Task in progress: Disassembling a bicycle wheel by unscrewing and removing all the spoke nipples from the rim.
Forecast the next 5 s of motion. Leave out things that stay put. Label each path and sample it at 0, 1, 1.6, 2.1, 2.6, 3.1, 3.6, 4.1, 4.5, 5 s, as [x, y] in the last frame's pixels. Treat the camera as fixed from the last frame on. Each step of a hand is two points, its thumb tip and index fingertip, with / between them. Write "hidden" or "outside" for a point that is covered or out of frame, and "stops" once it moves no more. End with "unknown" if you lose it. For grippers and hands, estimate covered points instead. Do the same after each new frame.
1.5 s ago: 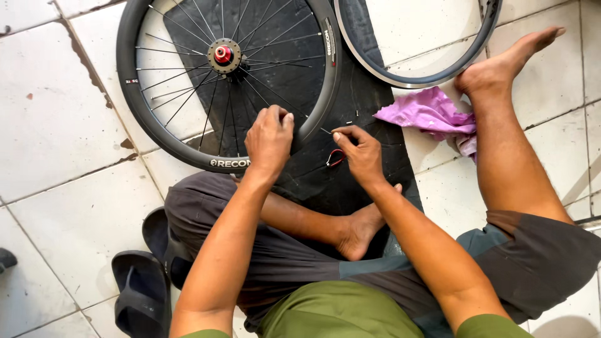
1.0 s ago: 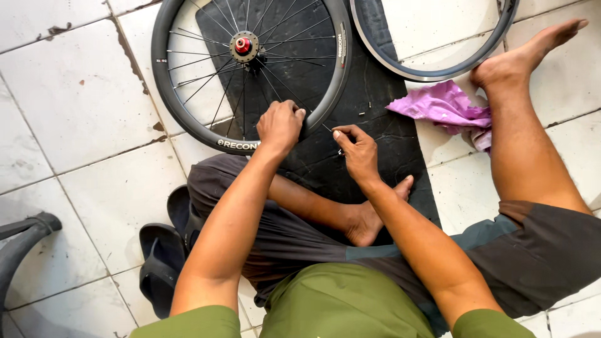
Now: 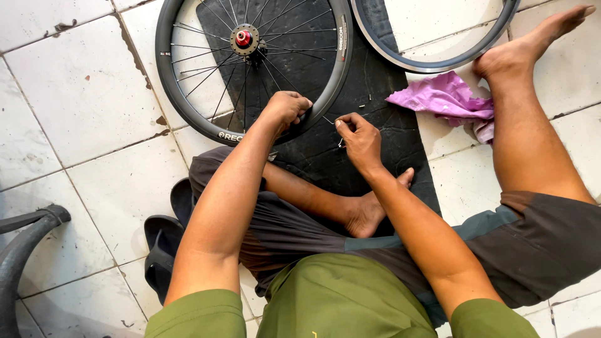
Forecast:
thin bent metal nipple driver tool: [334, 124] [334, 123] [334, 120] [337, 115] [339, 106] [352, 91] [350, 87] [352, 86] [352, 86] [357, 83]
left hand: [309, 105]/[309, 107] [311, 105]/[311, 106] [311, 102]/[311, 103] [315, 100]/[315, 100] [313, 85]/[308, 81] [328, 79]/[324, 78] stops
right hand: [338, 122]/[337, 120] [339, 121]/[336, 120] [339, 119]/[336, 117] [335, 118]/[333, 119] [339, 107]/[337, 109] [353, 92]/[350, 92] [350, 87]/[350, 87] [353, 88]/[352, 89] [351, 87]/[351, 88] [361, 81]/[361, 76]

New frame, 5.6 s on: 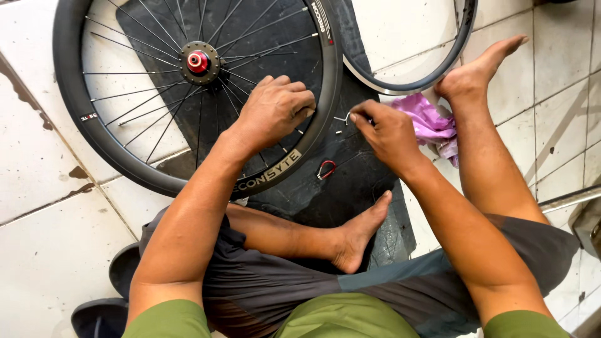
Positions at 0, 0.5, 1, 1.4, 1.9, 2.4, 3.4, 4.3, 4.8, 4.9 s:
thin bent metal nipple driver tool: [346, 119] [343, 119] [347, 117] [348, 117] [342, 122] [338, 127] [355, 115] [346, 122] [336, 131] [336, 131]
right hand: [352, 118]/[351, 112] [350, 119]/[346, 114] [353, 125]/[352, 120] [354, 122]/[353, 117] [347, 124]/[346, 120] [341, 131]/[344, 132] [334, 128]/[330, 134] [346, 135]/[339, 139] [333, 140]/[339, 150] [333, 140]/[342, 150]

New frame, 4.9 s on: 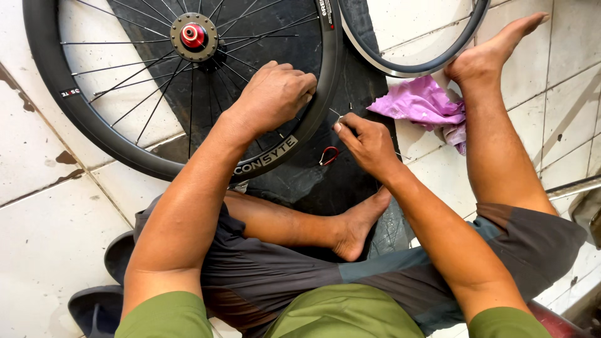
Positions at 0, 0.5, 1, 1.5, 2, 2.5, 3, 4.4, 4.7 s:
black spoked bicycle wheel with red hub: [189, 41] [187, 39] [194, 47] [199, 40] [206, 45] stops
thin bent metal nipple driver tool: [340, 115] [335, 112] [326, 128] [320, 142] [323, 142] [327, 143] [328, 140] [325, 141] [325, 146]
left hand: [311, 89]/[298, 96] [309, 85]/[298, 91] [294, 109]/[292, 111] [289, 116]/[283, 116] [294, 118]/[288, 120] stops
right hand: [338, 125]/[346, 136] [341, 115]/[336, 111] [331, 127]/[326, 124] [323, 145]/[319, 142] [327, 145]/[322, 143] [331, 144]/[327, 142] [331, 144]/[330, 139] [330, 142]/[328, 143] [328, 153]/[327, 150]

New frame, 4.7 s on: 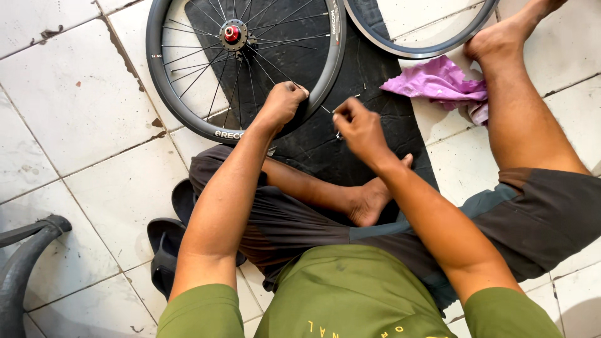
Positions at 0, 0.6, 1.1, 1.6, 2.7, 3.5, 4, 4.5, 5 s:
thin bent metal nipple driver tool: [332, 112] [328, 113] [326, 115] [330, 112] [330, 115] [331, 115] [337, 112] [333, 113] [336, 99]
left hand: [308, 94]/[307, 98] [309, 94]/[307, 98] [306, 94]/[306, 98] [307, 95]/[306, 100] [306, 88]/[310, 95] [310, 89]/[310, 97] [312, 96]/[310, 101] [312, 95]/[311, 99] [315, 80]/[309, 81]
right hand: [334, 118]/[334, 117] [327, 124]/[327, 124] [327, 127]/[326, 126] [335, 117]/[333, 118] [331, 124]/[331, 121] [327, 122]/[331, 121] [338, 114]/[342, 109] [331, 113]/[335, 113] [330, 95]/[341, 105]

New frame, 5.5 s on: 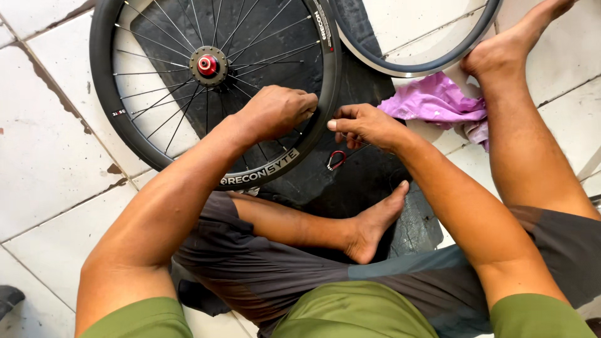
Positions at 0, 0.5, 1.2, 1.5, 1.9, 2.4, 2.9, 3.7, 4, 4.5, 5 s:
thin bent metal nipple driver tool: [336, 120] [334, 121] [336, 123] [338, 122] [338, 126] [339, 125] [337, 126] [348, 115] [343, 108] [346, 113] [341, 135]
right hand: [329, 127]/[333, 130] [330, 123]/[330, 122] [325, 123]/[332, 125] [335, 128]/[340, 132] [343, 126]/[341, 124] [342, 127]/[344, 131] [342, 132]/[344, 128] [329, 128]/[329, 131] [324, 123]/[328, 130] [341, 119]/[336, 138] [350, 138]/[347, 148]

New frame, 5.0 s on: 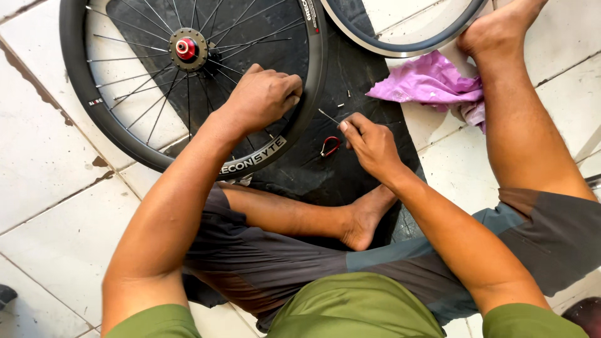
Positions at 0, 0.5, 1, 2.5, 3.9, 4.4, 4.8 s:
right hand: [345, 124]/[342, 134] [339, 115]/[344, 126] [340, 116]/[344, 118] [346, 118]/[350, 117] [341, 119]/[343, 120] [338, 123]/[343, 124] [337, 122]/[343, 126]

